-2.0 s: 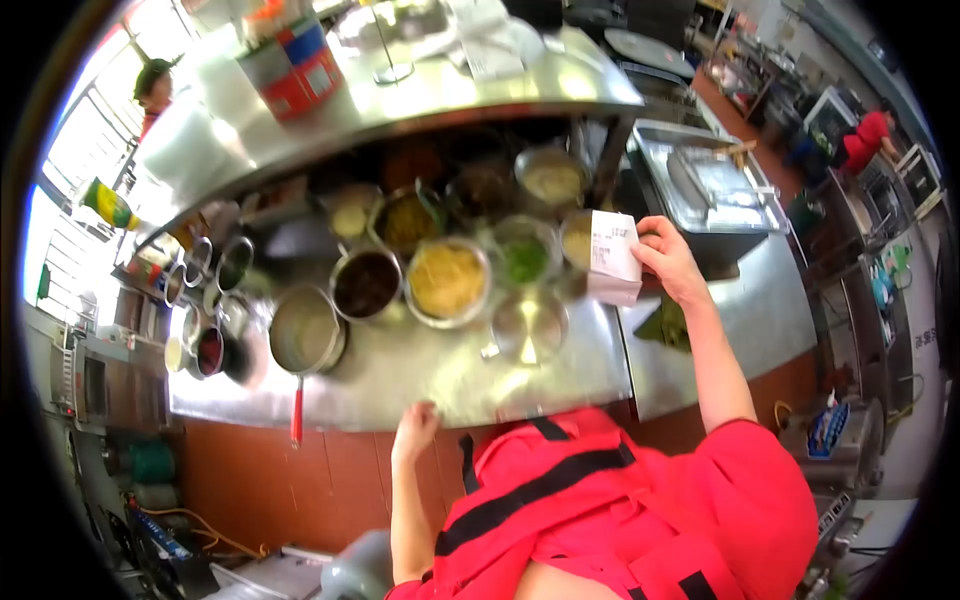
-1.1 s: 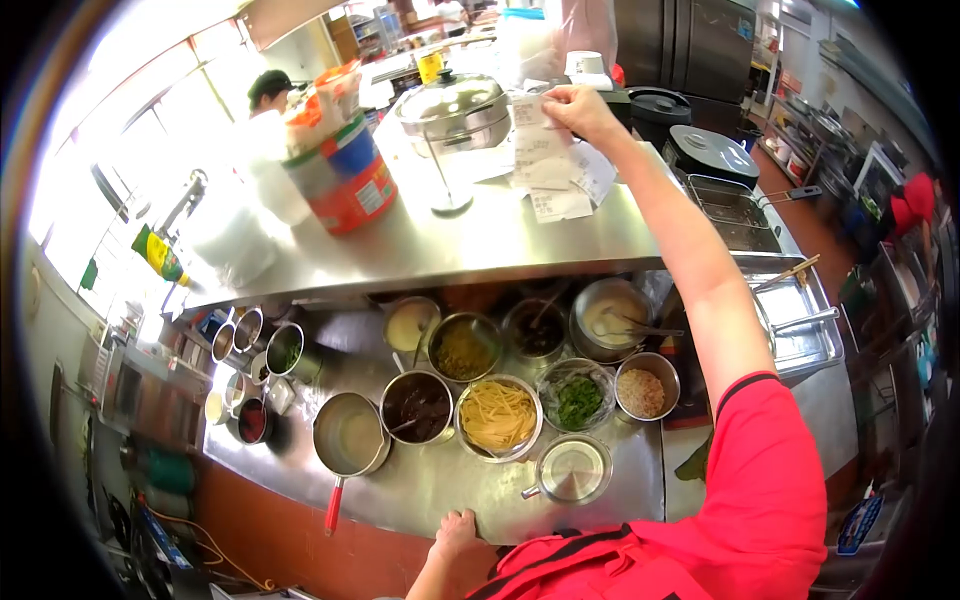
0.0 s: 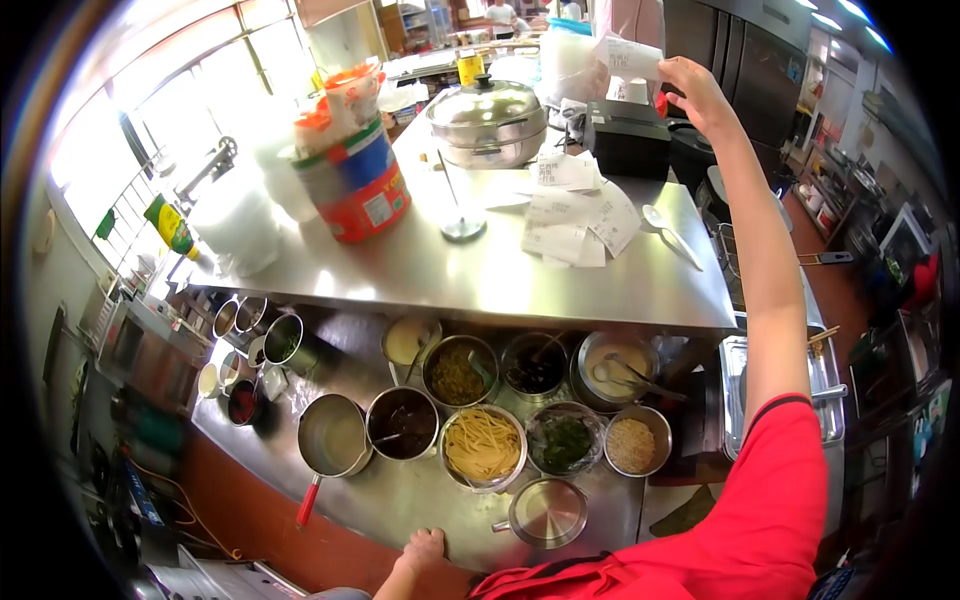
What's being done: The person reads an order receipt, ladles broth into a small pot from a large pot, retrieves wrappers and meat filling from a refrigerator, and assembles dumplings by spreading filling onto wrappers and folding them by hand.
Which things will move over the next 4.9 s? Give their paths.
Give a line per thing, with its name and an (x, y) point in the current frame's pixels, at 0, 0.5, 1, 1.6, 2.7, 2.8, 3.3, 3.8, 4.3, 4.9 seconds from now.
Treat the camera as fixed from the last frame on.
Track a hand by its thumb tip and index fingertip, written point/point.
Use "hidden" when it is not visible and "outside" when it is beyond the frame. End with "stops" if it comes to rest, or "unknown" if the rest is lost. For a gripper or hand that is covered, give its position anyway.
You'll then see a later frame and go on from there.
small printed order slip: (630, 58) (425, 450) (415, 542) (366, 454) (665, 373) (688, 306) (669, 299) (666, 306) hidden hidden
small white order slip: hidden (461, 518) (406, 582) (241, 506) (264, 436) (264, 436) (264, 436) (264, 436) hidden hidden
wide saucepan with red handle: (333, 436) (333, 436) (333, 436) (333, 436) (333, 461) (342, 482) (423, 528) (426, 531) (429, 547) (433, 547)
left hand: (450, 559)/(436, 539) (461, 563)/(420, 498) (395, 576)/(385, 563) (238, 500)/(222, 485) (334, 531)/(334, 524) (348, 552)/(347, 546) outside/(438, 597) (469, 595)/(461, 592) outside/(476, 594) outside
right hand: (663, 63)/(657, 68) (499, 525)/(502, 514) (420, 555)/(409, 540) (366, 468)/(359, 456) (693, 386)/(699, 357) (710, 309)/(708, 288) (696, 297)/(693, 282) (655, 590)/(647, 586) (629, 568)/(623, 567) outside

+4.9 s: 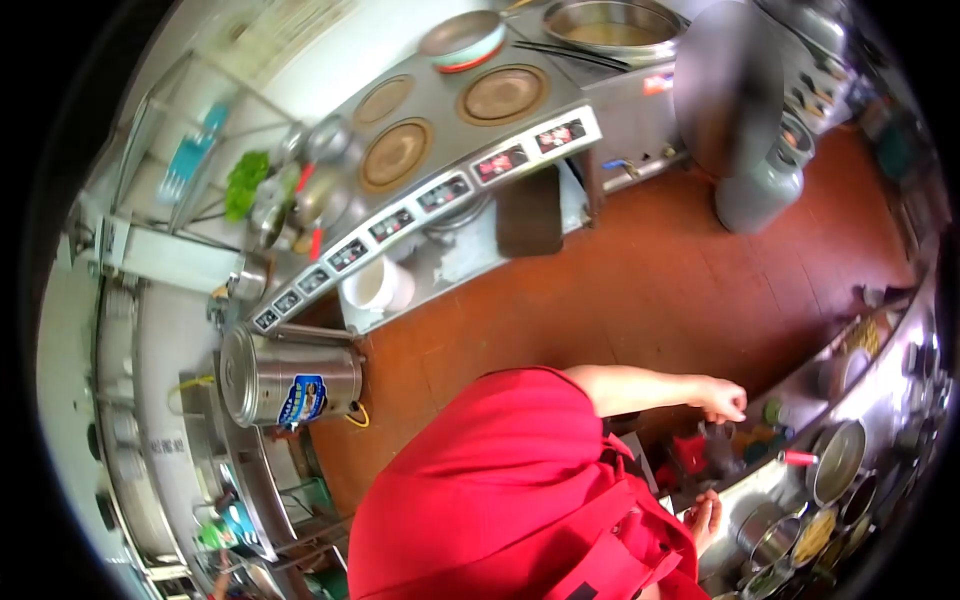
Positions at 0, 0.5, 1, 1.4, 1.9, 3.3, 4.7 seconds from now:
wide saucepan with red handle: (835, 460) (835, 460) hidden hidden hidden (730, 233) hidden
small steel saucepan with red handle: (326, 141) (326, 141) (326, 141) (326, 141) (322, 136) (292, 124) (490, 28)
left hand: (740, 419)/(738, 413) (310, 290)/(326, 290) (302, 250)/(308, 259) (285, 208)/(285, 210) (315, 173)/(314, 174) (293, 188)/(302, 178) (472, 87)/(479, 80)
right hand: (709, 502)/(709, 494) (564, 379)/(563, 375) (565, 313)/(562, 313) (565, 244)/(562, 243) (441, 246)/(444, 257) (685, 314)/(699, 310) (629, 176)/(626, 177)

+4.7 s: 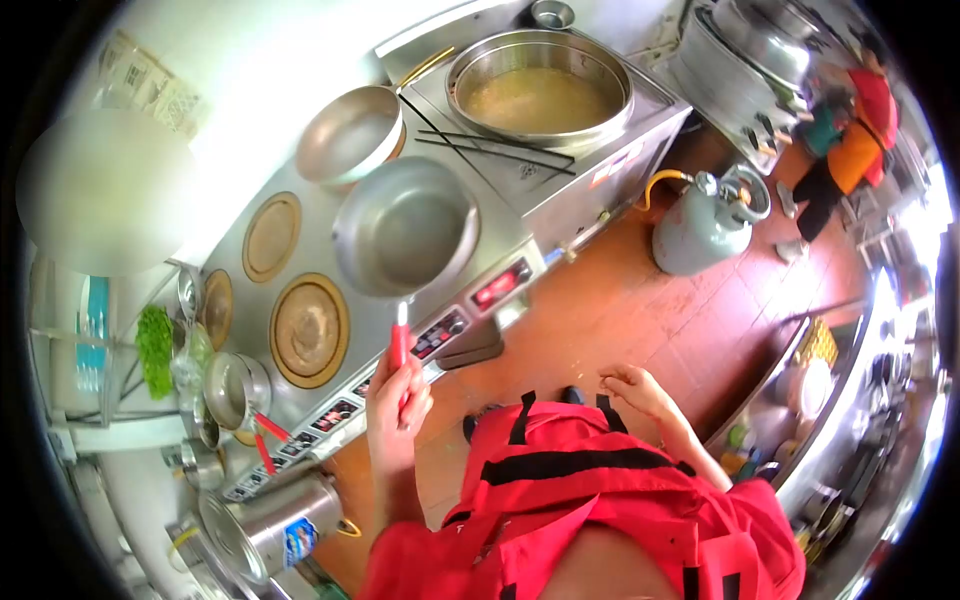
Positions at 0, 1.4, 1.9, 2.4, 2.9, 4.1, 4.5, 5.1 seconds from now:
small steel saucepan with red handle: (405, 229) (361, 360) (326, 400) (470, 149) (521, 83) (521, 85) (520, 82) (524, 74)
long-handled steel ladle: (550, 15) (550, 15) (550, 15) (550, 15) (550, 15) (537, 54) (531, 82) (528, 36)
left hand: (408, 367)/(411, 339) (493, 415)/(471, 414) (433, 467)/(422, 457) (526, 259)/(511, 254) (571, 144)/(557, 149) (569, 150)/(562, 152) (569, 144)/(562, 147) (562, 127)/(558, 133)
right hand: (608, 382)/(602, 374) (511, 291)/(514, 308) (512, 280)/(517, 306) (617, 123)/(615, 125) (627, 64)/(626, 60) (612, 70)/(614, 67) (596, 92)/(599, 95) (632, 70)/(619, 73)

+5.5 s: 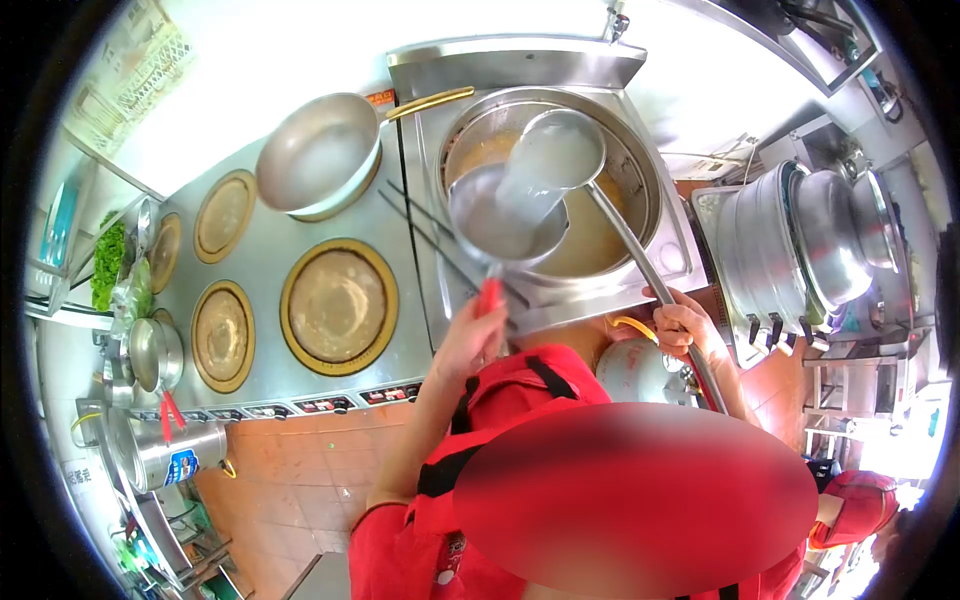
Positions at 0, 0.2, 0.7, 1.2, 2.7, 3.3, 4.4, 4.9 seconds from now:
small steel saucepan with red handle: (507, 214) (506, 216) (505, 215) (507, 215) (505, 216) (501, 225) (355, 284) (326, 315)
long-handled steel ladle: (562, 150) (565, 153) (557, 164) (564, 138) (551, 158) (618, 88) stops
left hand: (504, 306)/(503, 307) (502, 310)/(501, 311) (501, 314)/(500, 315) (503, 314)/(502, 311) (508, 319)/(506, 319) (511, 323)/(499, 312) (403, 389)/(400, 382) (351, 412)/(345, 411)
right hand: (667, 308)/(650, 293) (668, 322)/(652, 304) (654, 339)/(645, 309) (645, 310)/(644, 288) (651, 331)/(648, 309) (671, 207)/(671, 200) (680, 208)/(686, 188) (679, 351)/(681, 338)

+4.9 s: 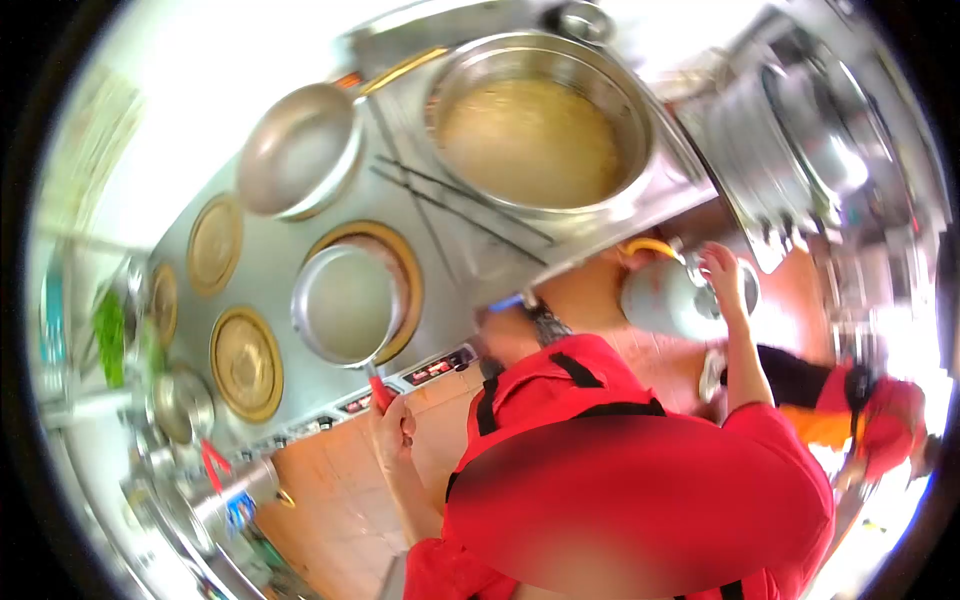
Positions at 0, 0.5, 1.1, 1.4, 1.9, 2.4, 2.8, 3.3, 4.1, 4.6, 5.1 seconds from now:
left hand: (400, 397)/(394, 397) (372, 432)/(381, 421) (474, 459)/(477, 455) (495, 449)/(498, 445) (546, 414)/(545, 414) (556, 435)/(553, 434) (560, 428)/(557, 427) (558, 468)/(556, 469) (518, 490)/(518, 487) (537, 486)/(535, 483) (544, 488)/(544, 484)
right hand: (708, 256)/(707, 244) (626, 283)/(623, 279) (642, 280)/(638, 278) (721, 211)/(715, 205) outside outside outside outside (619, 212)/(607, 184) stops

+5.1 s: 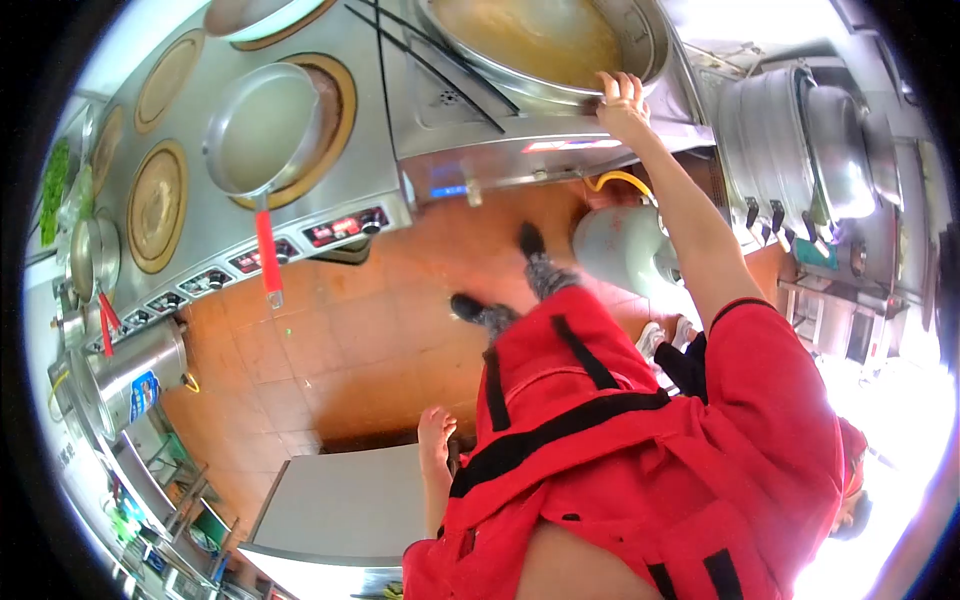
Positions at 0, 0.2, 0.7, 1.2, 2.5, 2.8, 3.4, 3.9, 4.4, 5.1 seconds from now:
stainless steel refrigerator door: hidden hidden hidden hidden hidden hidden hidden hidden (249, 535) (212, 511)
left hand: (442, 411)/(443, 407) (447, 414)/(449, 412) (436, 416)/(438, 414) (395, 442)/(399, 438) (295, 569)/(302, 574) (295, 572)/(301, 575) (238, 564)/(237, 560) (300, 577)/(302, 575) (243, 548)/(246, 546) (198, 513)/(190, 508)
right hand: (602, 108)/(602, 72) (601, 108)/(602, 72) (601, 102)/(597, 67) (277, 472)/(291, 467) (241, 587)/(244, 586) (267, 596)/(269, 594) outside outside outside (277, 539)/(276, 536)

